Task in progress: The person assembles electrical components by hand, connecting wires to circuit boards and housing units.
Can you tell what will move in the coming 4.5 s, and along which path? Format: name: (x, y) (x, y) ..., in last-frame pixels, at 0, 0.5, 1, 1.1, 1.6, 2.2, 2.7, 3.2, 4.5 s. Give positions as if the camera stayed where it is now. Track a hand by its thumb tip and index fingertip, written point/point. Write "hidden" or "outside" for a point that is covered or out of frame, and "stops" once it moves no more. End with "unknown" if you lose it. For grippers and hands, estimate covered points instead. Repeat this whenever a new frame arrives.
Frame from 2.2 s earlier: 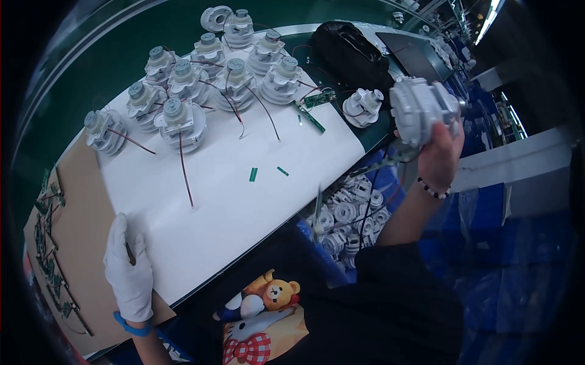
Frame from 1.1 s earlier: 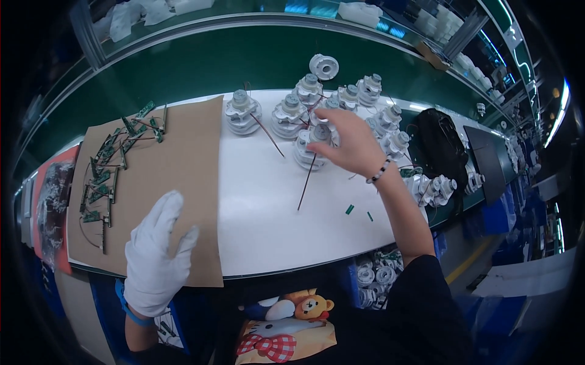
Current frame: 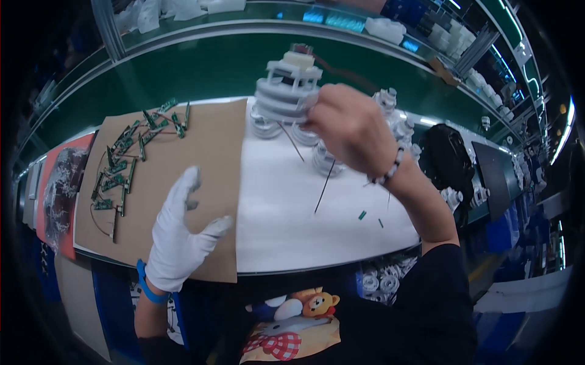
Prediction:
white motor housing: (289, 87) (266, 208) (269, 211) (272, 210) (272, 210) (272, 213) (285, 214) (287, 214) (295, 210)
red and black wire: hidden hidden hidden hidden hidden hidden (324, 229) (298, 227) (304, 220)
left hand: (220, 215)/(197, 172) (267, 230)/(252, 184) (271, 239)/(245, 192) (263, 238)/(231, 187) (261, 219)/(271, 174) (275, 228)/(275, 192) (275, 214)/(282, 174) (278, 219)/(277, 195) (294, 218)/(288, 194)
right hand: (311, 121)/(314, 116) (331, 204)/(333, 201) (430, 153)/(430, 152) (432, 146)/(432, 144) (460, 120)/(460, 106) (298, 219)/(294, 217) (325, 236)/(322, 233) (300, 232)/(298, 227) (306, 224)/(305, 222)

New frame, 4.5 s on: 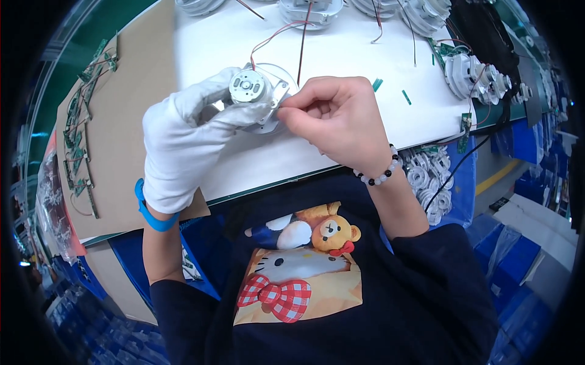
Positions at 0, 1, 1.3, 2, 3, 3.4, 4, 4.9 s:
white motor housing: (260, 96) (251, 106) stops
wired pair of green circuit boards: hidden (121, 188) (160, 130) (164, 150) (224, 180) (222, 183) (225, 182) (239, 186)
red and black wire: (279, 109) (334, 125) (332, 131) (308, 147) (299, 139) (305, 143) (303, 142) (309, 148)
left hand: (256, 110)/(239, 75) (130, 181)/(128, 178) (135, 156)/(141, 116) (164, 169)/(155, 161) (242, 196)/(236, 167) (249, 200)/(242, 164) (247, 201)/(242, 166) (255, 210)/(251, 168)
right hand: (283, 113)/(281, 112) (352, 165)/(338, 152) (351, 180)/(337, 176) (301, 199)/(300, 193) (262, 166)/(260, 162) (269, 168)/(271, 166) (277, 167)/(275, 164) (271, 187)/(269, 157)

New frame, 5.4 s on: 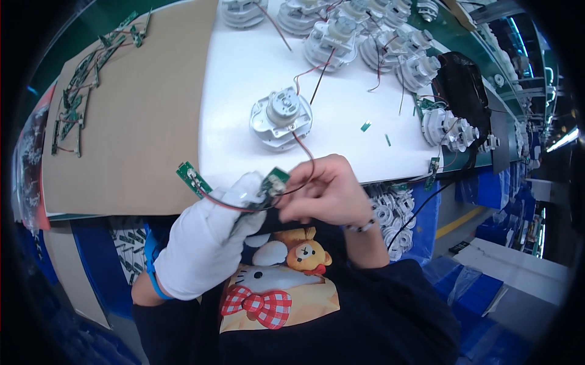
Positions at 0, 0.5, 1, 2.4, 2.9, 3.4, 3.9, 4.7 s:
white motor housing: (281, 118) (281, 118) (281, 118) (281, 118) (281, 118) (340, 150) (420, 138) hidden
wired pair of green circuit boards: (245, 196) (227, 190) (221, 177) (220, 169) (155, 140) (185, 154) (354, 123) (357, 126)
red and black wire: (312, 164) (296, 166) (294, 158) (273, 165) (227, 144) (281, 187) (389, 134) hidden
left hand: (249, 215)/(254, 176) (236, 212)/(237, 177) (231, 199)/(228, 164) (225, 195)/(234, 155) (174, 159)/(163, 128) (217, 170)/(210, 133) (326, 190)/(343, 146) (245, 197)/(250, 179)
right hand: (288, 195)/(287, 183) (297, 40)/(287, 39) (317, 33)/(306, 23) (274, 141)/(269, 124) (245, 159)/(287, 64) (311, 164)/(393, 110) (397, 142)/(462, 133) outside

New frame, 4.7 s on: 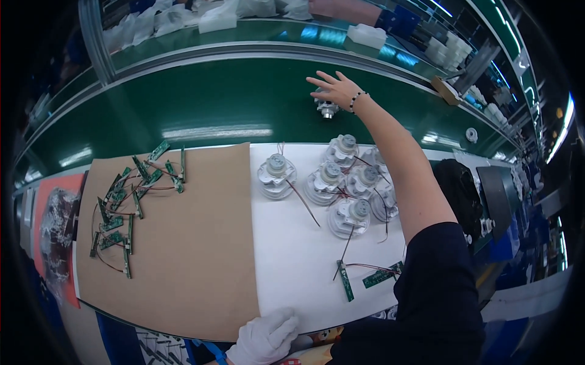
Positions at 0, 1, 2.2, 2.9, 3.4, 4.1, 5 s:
white motor housing: (327, 104) (305, 285) (299, 291) (299, 291) (299, 291) (300, 290) (304, 288)
wired pair of green circuit boards: hidden (123, 252) (221, 285) (223, 302) (223, 308) (218, 303) (218, 303)
wired pair of green circuit boards: hidden (107, 243) (187, 271) (182, 268) stops
wired pair of green circuit boards: hidden (96, 252) (163, 290) (160, 298) stops
red and black wire: hidden hidden hidden hidden hidden (341, 282) (355, 291)
left hand: (288, 330)/(294, 321) (129, 264)/(124, 263) (225, 324)/(222, 301) (204, 319)/(192, 289) (211, 320)/(212, 308) (298, 297)/(307, 274) (282, 279)/(312, 262)
right hand: (334, 97)/(314, 93) (304, 302)/(311, 261) (449, 214)/(441, 211) (450, 177)/(453, 177) (492, 233)/(490, 223) (356, 283)/(355, 273) (355, 307)/(336, 300)

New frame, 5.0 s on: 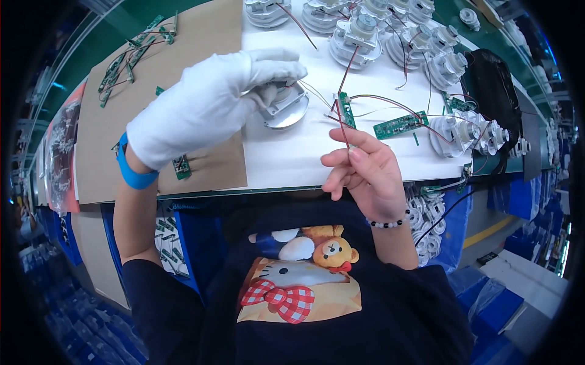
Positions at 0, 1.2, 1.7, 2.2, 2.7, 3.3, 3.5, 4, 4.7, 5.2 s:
wired pair of green circuit boards: (182, 166) (182, 166) hidden hidden hidden (212, 129) (214, 133) (229, 150) (236, 152) (253, 145)
red and black wire: (344, 130) hidden (291, 122) (293, 121) (306, 130) (322, 143) (322, 153) (304, 137) (301, 135) hidden
left hand: (255, 90)/(294, 65) (284, 138)/(280, 134) (284, 102)/(295, 76) (291, 101)/(293, 74) (241, 101)/(256, 52) (210, 153)/(200, 155) (211, 139)/(205, 130) (244, 161)/(239, 162) (247, 169)/(238, 173) (262, 181)/(261, 162)
right hand: (359, 151)/(332, 136) (296, 161)/(291, 152) (292, 127)/(288, 128) (293, 124)/(287, 128) (313, 134)/(310, 118) (336, 182)/(325, 180) (325, 194)/(320, 188) (272, 160)/(274, 154) (277, 161)/(275, 155) (302, 152)/(308, 152)

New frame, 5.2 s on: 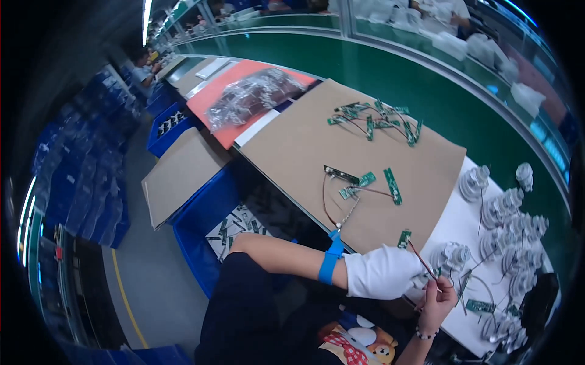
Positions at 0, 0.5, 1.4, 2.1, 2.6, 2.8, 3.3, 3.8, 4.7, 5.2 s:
wired pair of green circuit boards: (418, 257) (426, 260) (409, 267) (414, 258) (417, 254) (418, 254) (418, 255) (415, 255) (418, 263) (419, 259)
left hand: (410, 280)/(415, 270) (422, 284)/(425, 277) (409, 278)/(407, 273) (412, 271)/(412, 265) (416, 269)/(413, 265) (415, 267)/(413, 263) (416, 271)/(417, 266) (405, 273)/(415, 268) (413, 283)/(424, 273) (412, 276)/(423, 270)
right hand: (429, 279)/(431, 282) (437, 278)/(439, 278) (472, 203)/(466, 196) (484, 224)/(483, 204) (462, 247)/(462, 237) (455, 259)/(453, 253) (450, 268)/(450, 251) (451, 268)/(455, 262) (455, 275)/(459, 275) (452, 268)/(454, 261)

